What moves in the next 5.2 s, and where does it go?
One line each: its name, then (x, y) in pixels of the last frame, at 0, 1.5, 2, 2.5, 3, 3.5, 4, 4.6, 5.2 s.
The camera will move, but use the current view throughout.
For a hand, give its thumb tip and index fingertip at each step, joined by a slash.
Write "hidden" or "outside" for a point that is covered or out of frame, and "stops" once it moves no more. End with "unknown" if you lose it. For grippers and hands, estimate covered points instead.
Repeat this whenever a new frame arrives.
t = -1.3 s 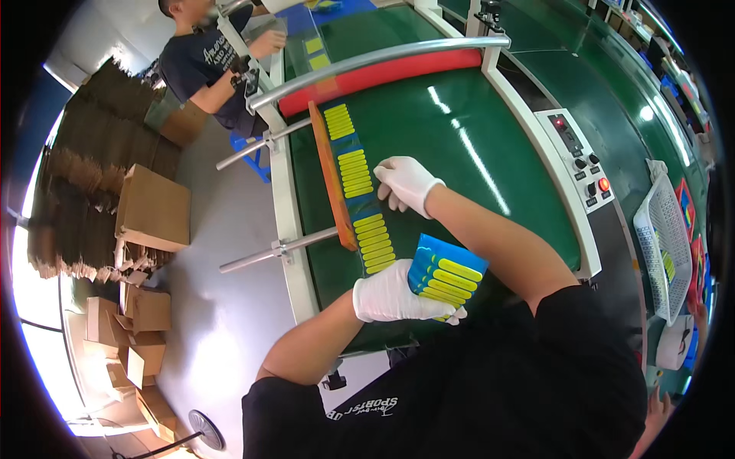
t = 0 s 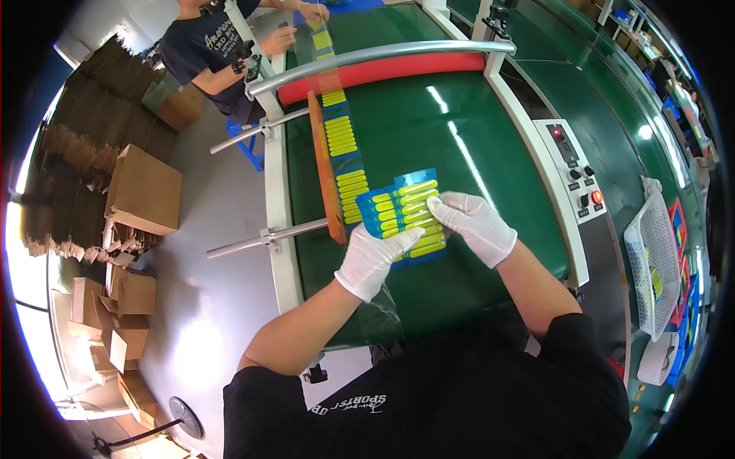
stack of blue sheets with yellow strips: (402, 218) (394, 218) (421, 248) (412, 233) (382, 212) (379, 215) (434, 259) (427, 257) (400, 233)
blue sheet with yellow strips: hidden hidden (426, 177) (349, 194) (338, 157) stops
blue sheet with yellow strips: hidden hidden hidden hidden hidden (450, 197) (392, 213) (353, 204) (354, 113)
left hand: (418, 233)/(413, 211) (407, 226)/(403, 206) (433, 265)/(432, 237) (424, 254)/(425, 229) (397, 221)/(390, 197) (395, 222)/(393, 203) (442, 282)/(449, 261) (440, 282)/(445, 254) (421, 250)/(422, 228)
right hand: (427, 204)/(423, 216) (422, 206)/(423, 214) (432, 167)/(431, 183) (352, 185)/(368, 191) (412, 160)/(408, 184) (424, 185)/(423, 200) (412, 205)/(427, 217) (360, 193)/(374, 205) (375, 154)/(381, 179)

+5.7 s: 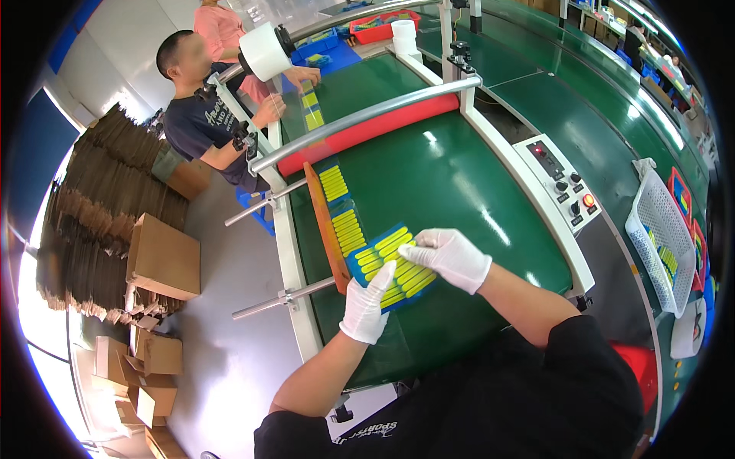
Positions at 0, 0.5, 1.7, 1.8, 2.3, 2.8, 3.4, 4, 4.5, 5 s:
stack of blue sheets with yellow strips: (379, 271) (405, 293) (368, 267) (375, 272) (398, 289) (415, 297) (342, 275) (359, 269) (356, 267) (355, 263)
blue sheet with yellow strips: (407, 259) (367, 261) (312, 178) stops
blue sheet with yellow strips: hidden hidden (393, 262) (408, 242) (422, 242) (364, 267) (398, 233) (396, 262) (399, 254) (406, 249)
left hand: (392, 267)/(391, 249) (415, 299)/(430, 283) (393, 267)/(384, 248) (391, 264)/(387, 252) (416, 294)/(420, 280) (428, 325)/(435, 294) (379, 269)/(364, 249) (390, 270)/(381, 249) (385, 265)/(375, 249) (387, 264)/(371, 249)
right hand: (403, 252)/(410, 261) (378, 257)/(396, 262) (395, 250)/(398, 260) (413, 225)/(416, 239) (423, 223)/(429, 240) (365, 260)/(380, 265) (404, 216)/(413, 229) (392, 250)/(390, 260) (404, 236)/(409, 249) (402, 239)/(398, 245)

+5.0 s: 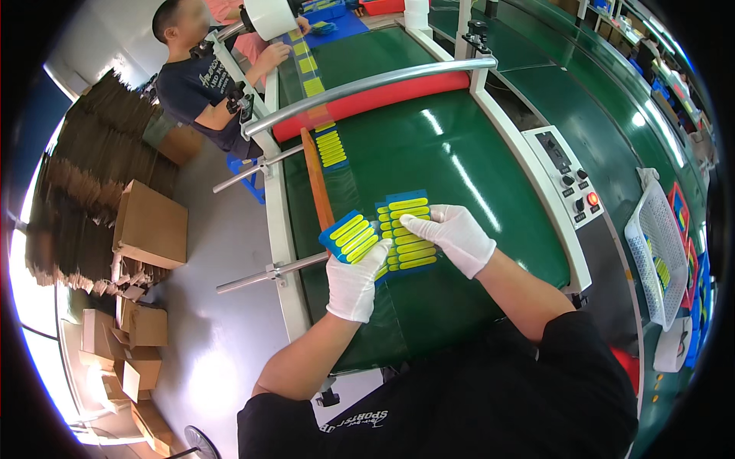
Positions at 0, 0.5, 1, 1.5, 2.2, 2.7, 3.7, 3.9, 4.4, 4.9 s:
stack of blue sheets with yellow strips: (351, 240) (358, 253) (355, 252) (353, 244) (360, 250) (385, 264) (398, 263) (402, 269) (397, 266) (395, 266)
blue sheet with yellow strips: (411, 229) (351, 197) (341, 206) (335, 175) stops
blue sheet with yellow strips: hidden (411, 239) (405, 237) (404, 238) (432, 222) (422, 225) (418, 229) (393, 221) (351, 230) (350, 232)
left hand: (386, 243)/(370, 226) (395, 258)/(382, 237) (394, 255)/(380, 237) (390, 249)/(374, 232) (393, 251)/(382, 236) (418, 273)/(411, 255) (422, 277)/(417, 259) (430, 282)/(425, 262) (426, 281)/(421, 260) (423, 280)/(418, 258)
right hand: (406, 218)/(399, 224) (349, 192)/(359, 195) (341, 197)/(358, 183) (406, 226)/(403, 220) (435, 204)/(435, 218) (427, 210)/(428, 222) (422, 218)/(423, 230) (402, 215)/(406, 227) (355, 220)/(363, 207) (351, 226)/(364, 213)

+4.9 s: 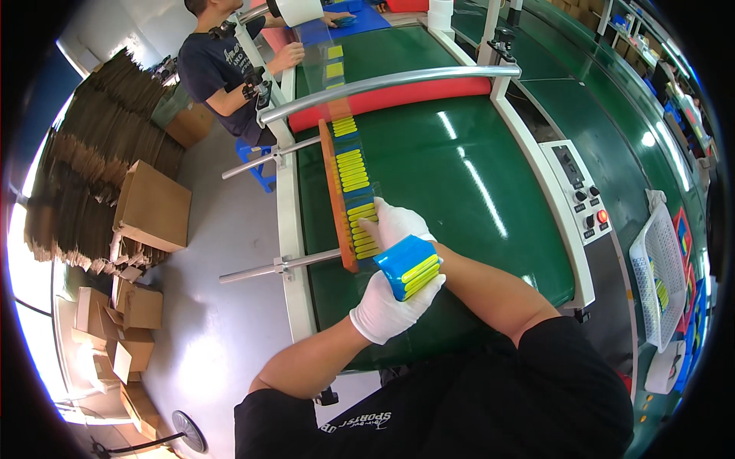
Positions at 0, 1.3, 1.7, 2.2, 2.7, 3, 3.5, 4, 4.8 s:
stack of blue sheets with yellow strips: (409, 267) (412, 272) (407, 270) (406, 312) (417, 322) (427, 304) (448, 306) (422, 284) (410, 271)
left hand: (436, 284)/(433, 262) (436, 284)/(433, 268) (430, 282)/(426, 267) (434, 319)/(433, 302) (444, 336)/(445, 309) (444, 328)/(444, 316) (440, 331)/(436, 324) (440, 301)/(443, 277) (433, 286)/(432, 261)

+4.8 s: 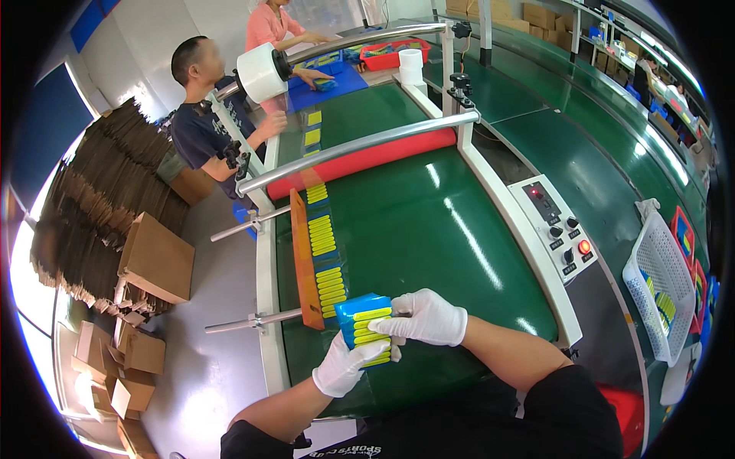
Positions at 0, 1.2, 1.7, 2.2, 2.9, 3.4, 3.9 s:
stack of blue sheets with yellow strips: (365, 327) (366, 327) (366, 324) (368, 322) (357, 315) (354, 310) (347, 310)
left hand: (385, 341)/(389, 317) (381, 339)/(386, 319) (389, 335)/(386, 314) (382, 334)/(386, 307) (379, 322)/(375, 303) (373, 315)/(368, 297) (363, 313)/(366, 301)
right hand: (375, 326)/(380, 330) (375, 327)/(381, 333) (374, 325)/(382, 326) (376, 318)/(378, 317) (366, 311)/(374, 314) (362, 308)/(377, 306) (388, 252)/(400, 253)

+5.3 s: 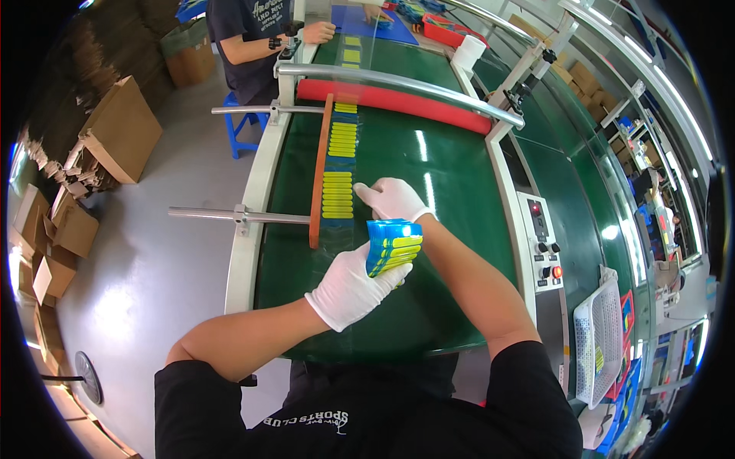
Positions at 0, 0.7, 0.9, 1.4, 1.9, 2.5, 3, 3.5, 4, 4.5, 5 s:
stack of blue sheets with yellow strips: (394, 247) (391, 247) (379, 244) (369, 245) (369, 244) (395, 269) (392, 259) (360, 233) (349, 236) (387, 269) (385, 266)
blue sheet with yellow strips: hidden hidden hidden (403, 249) (405, 252) (366, 211) (340, 198) (365, 173) stops
blue sheet with yellow strips: hidden hidden hidden hidden hidden hidden hidden hidden (405, 229) (353, 214) (333, 211)
left hand: (407, 271)/(401, 258) (404, 273)/(401, 256) (400, 259)/(398, 241) (394, 251)/(396, 239) (395, 254)/(393, 237) (404, 286)/(403, 265) (402, 278)/(400, 257) (369, 236)/(366, 216) (366, 239)/(362, 218) (399, 288)/(399, 268) (400, 287)/(395, 270)
right hand: (356, 197)/(368, 203) (357, 201)/(360, 214) (387, 200)/(385, 218) (414, 233)/(408, 247) (408, 242)/(413, 253) (373, 207)/(378, 219) (342, 190)/(352, 205) (418, 187)/(400, 216) (415, 217)/(404, 230) (359, 208)/(364, 223) (341, 206)/(352, 218)

